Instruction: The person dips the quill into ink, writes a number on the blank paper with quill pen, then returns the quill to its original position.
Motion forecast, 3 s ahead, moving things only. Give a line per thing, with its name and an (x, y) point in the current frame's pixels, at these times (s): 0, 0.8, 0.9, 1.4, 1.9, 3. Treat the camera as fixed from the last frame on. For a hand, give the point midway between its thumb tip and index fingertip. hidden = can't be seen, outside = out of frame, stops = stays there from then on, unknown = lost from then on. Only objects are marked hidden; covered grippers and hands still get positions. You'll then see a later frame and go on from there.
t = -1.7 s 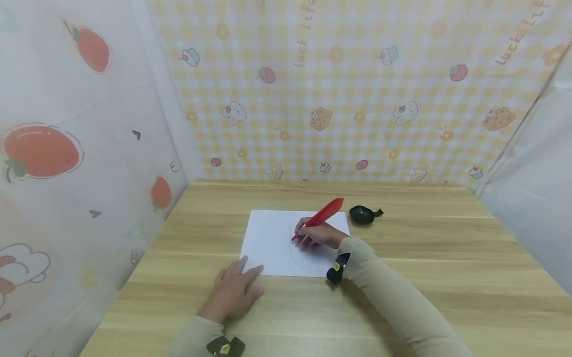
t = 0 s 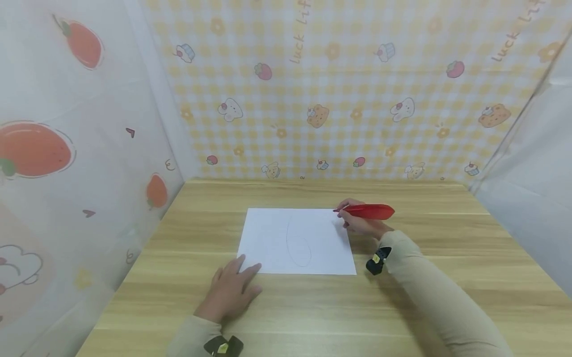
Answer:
red feather quill pen: (366, 211) (390, 218) (392, 218) (387, 227) (387, 238) (385, 239)
right hand: (336, 213) (371, 207) (374, 208) (378, 213) (376, 216) (374, 218)

